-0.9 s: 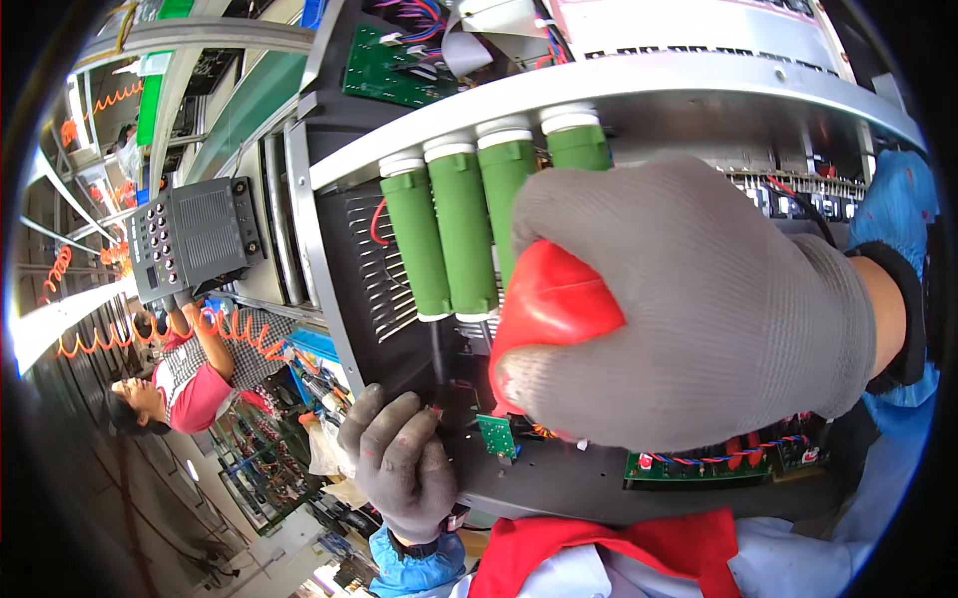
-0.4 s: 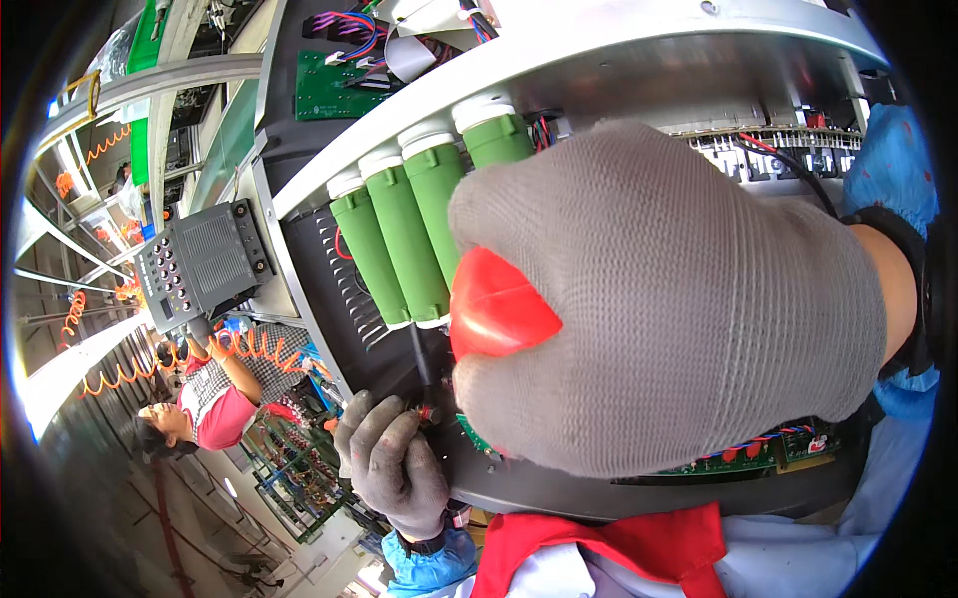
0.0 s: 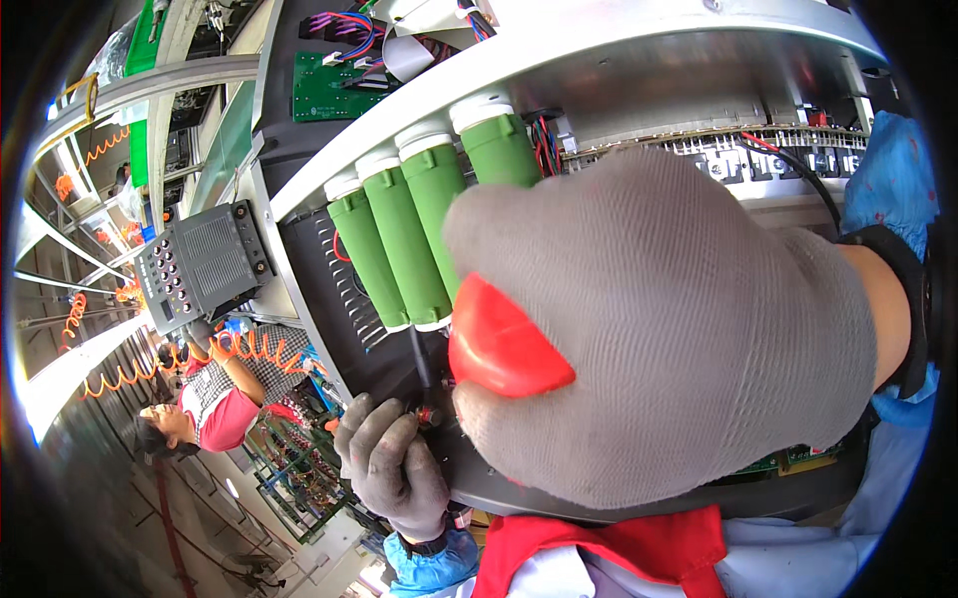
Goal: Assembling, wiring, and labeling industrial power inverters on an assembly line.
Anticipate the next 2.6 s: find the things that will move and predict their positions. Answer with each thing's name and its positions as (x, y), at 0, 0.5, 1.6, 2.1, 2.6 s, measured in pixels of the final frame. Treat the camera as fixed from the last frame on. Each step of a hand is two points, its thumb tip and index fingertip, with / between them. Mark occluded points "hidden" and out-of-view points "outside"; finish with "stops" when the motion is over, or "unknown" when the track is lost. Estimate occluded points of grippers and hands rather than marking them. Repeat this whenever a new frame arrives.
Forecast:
red glue squeeze bottle: (501, 344) (508, 377) outside (544, 541) outside
left hand: (413, 443)/(412, 424) (410, 443)/(411, 423) (411, 452)/(398, 440) (416, 457)/(402, 449) (406, 466)/(381, 458)
right hand: (494, 397)/(508, 324) (497, 406)/(490, 320) outside (566, 569)/(525, 550) outside

